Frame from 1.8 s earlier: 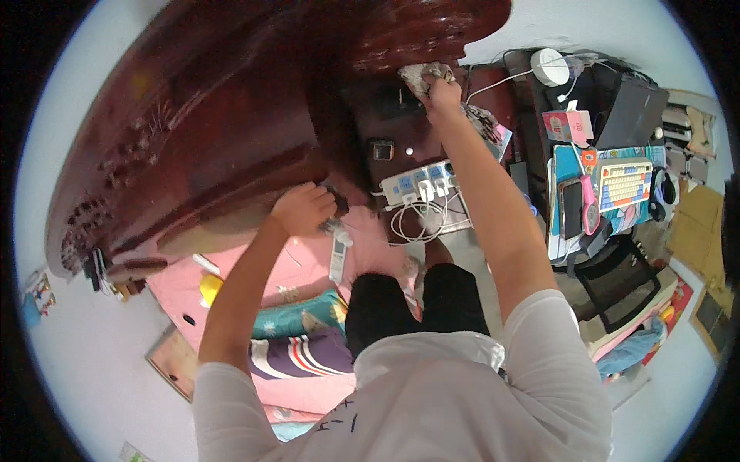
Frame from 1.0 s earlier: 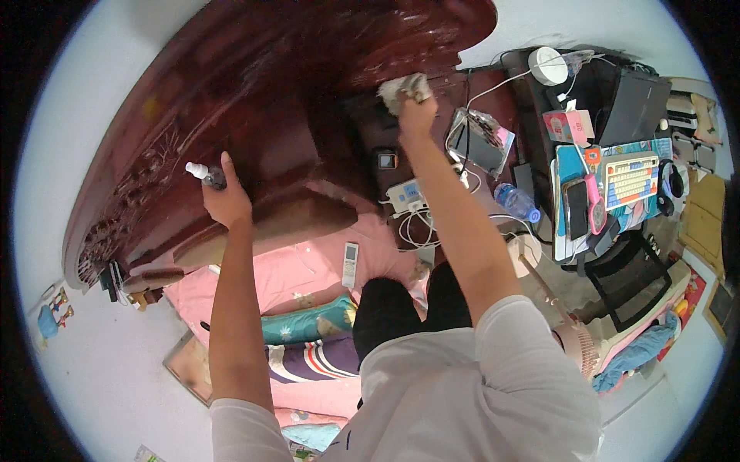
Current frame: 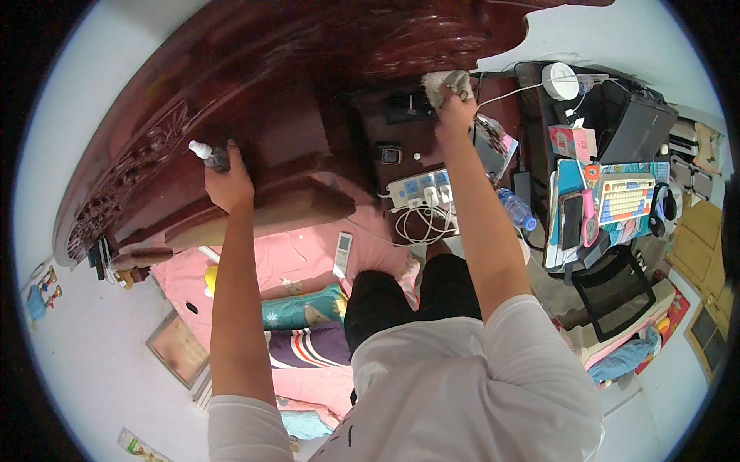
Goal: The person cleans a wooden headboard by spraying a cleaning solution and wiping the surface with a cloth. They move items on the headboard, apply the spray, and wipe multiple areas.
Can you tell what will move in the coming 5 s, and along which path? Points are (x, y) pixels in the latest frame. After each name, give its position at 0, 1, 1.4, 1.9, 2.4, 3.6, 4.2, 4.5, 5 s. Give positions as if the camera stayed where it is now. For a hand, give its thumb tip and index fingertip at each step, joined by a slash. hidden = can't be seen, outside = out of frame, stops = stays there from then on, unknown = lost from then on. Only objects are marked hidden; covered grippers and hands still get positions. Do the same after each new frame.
beige cleaning cloth: (446, 87) (462, 84) (450, 85) (387, 95) (422, 87) (422, 84) (469, 79) (419, 83) (442, 77)
right hand: (442, 86)/(452, 78) (459, 83)/(466, 74) (447, 86)/(456, 77) (385, 95)/(393, 82) (426, 88)/(433, 78) (423, 84)/(434, 75) (462, 78)/(472, 68) (416, 85)/(426, 71) (442, 78)/(452, 66)

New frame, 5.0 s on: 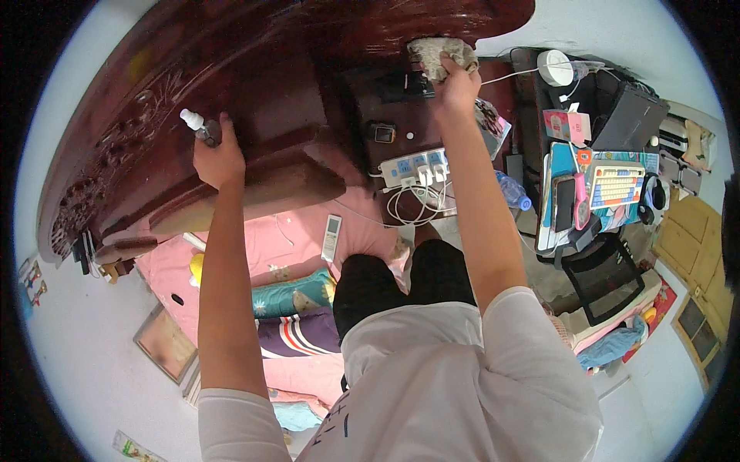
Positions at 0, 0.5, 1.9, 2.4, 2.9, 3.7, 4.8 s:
beige cleaning cloth: (441, 57) (389, 64) (373, 72) (384, 75) (403, 76) (405, 75) (391, 78)
right hand: (441, 57)/(451, 46) (385, 65)/(396, 54) (371, 68)/(383, 60) (381, 69)/(393, 62) (398, 76)/(411, 68) (404, 77)/(411, 70) (393, 75)/(398, 71)

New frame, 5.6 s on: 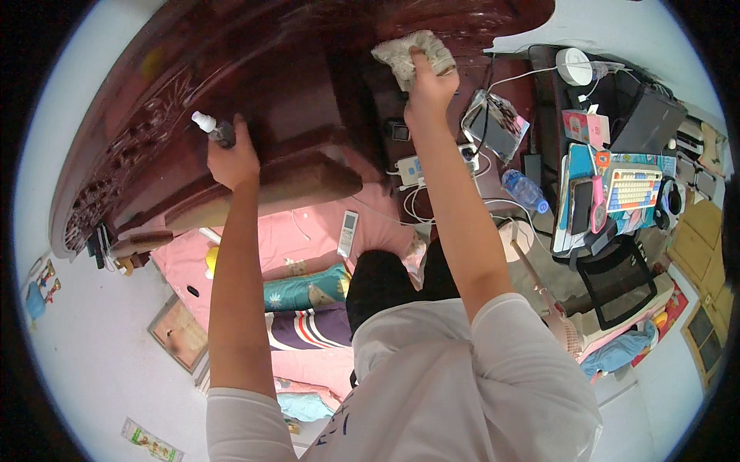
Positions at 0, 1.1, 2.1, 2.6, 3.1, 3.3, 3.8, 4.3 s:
small spray bottle with white nozzle: (215, 129) (217, 129) (241, 121) (237, 125) (240, 119) (242, 120) (238, 124) (236, 122)
beige cleaning cloth: (412, 55) (466, 55) (463, 54) (427, 61) (480, 57) (490, 54) (476, 55) (479, 54)
left hand: (240, 116)/(228, 131) (241, 115)/(229, 130) (260, 105)/(243, 118) (258, 106)/(242, 121) (262, 103)/(245, 116) (262, 105)/(247, 118) (260, 106)/(239, 119) (257, 105)/(239, 120)
right hand: (412, 52)/(424, 47) (471, 51)/(480, 44) (471, 49)/(476, 43) (432, 53)/(441, 47) (479, 52)/(492, 51) (492, 48)/(505, 49) (474, 52)/(487, 55) (479, 47)/(489, 49)

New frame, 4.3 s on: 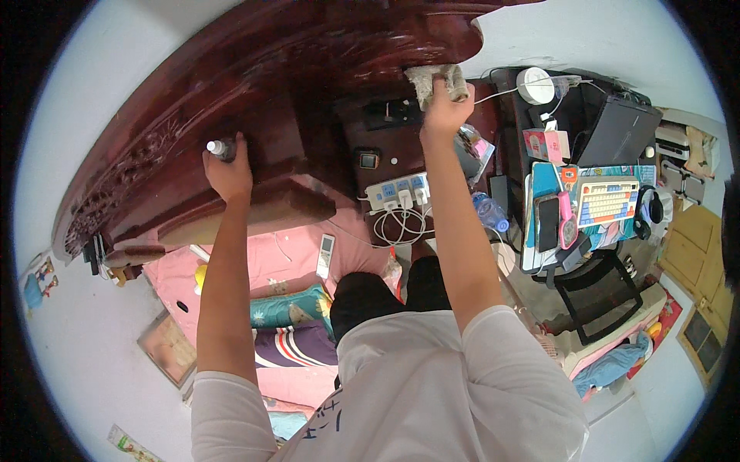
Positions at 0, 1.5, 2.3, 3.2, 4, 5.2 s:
beige cleaning cloth: (436, 83) (419, 91) (382, 88) (370, 92) stops
right hand: (435, 77)/(446, 78) (418, 96)/(426, 89) (384, 96)/(393, 84) (375, 103)/(379, 87) (362, 99)/(374, 87) (369, 86)/(377, 76)

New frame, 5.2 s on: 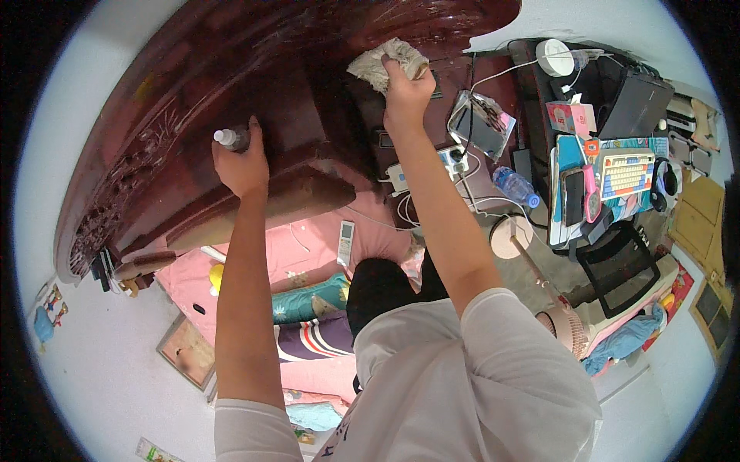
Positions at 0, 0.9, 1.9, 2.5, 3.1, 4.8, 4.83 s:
beige cleaning cloth: (386, 64) (453, 52) (480, 104) (609, 89) (637, 105) (572, 92) (557, 90)
right hand: (388, 60)/(395, 50) (454, 48)/(465, 41) (474, 99)/(485, 83) (613, 80)/(604, 75) (647, 101)/(637, 87) (591, 87)/(565, 62) (572, 84)/(548, 62)

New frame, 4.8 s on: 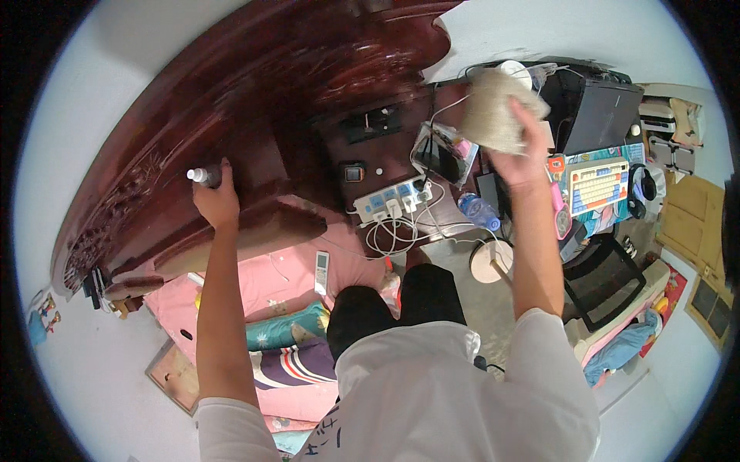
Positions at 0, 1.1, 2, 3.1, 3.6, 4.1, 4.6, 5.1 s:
small spray bottle with white nozzle: (206, 177) (204, 175) (202, 175) (205, 176) (210, 176) (213, 174) (215, 171) (219, 166)
beige cleaning cloth: (501, 111) (334, 109) (431, 77) (421, 88) (432, 78) (346, 101) (422, 76) (346, 98)
right hand: (514, 103)/(492, 84) (338, 114)/(348, 98) (435, 68)/(443, 69) (423, 83)/(434, 86) (435, 68)/(446, 68) (343, 98)/(363, 96) (423, 67)/(437, 70) (342, 94)/(364, 92)

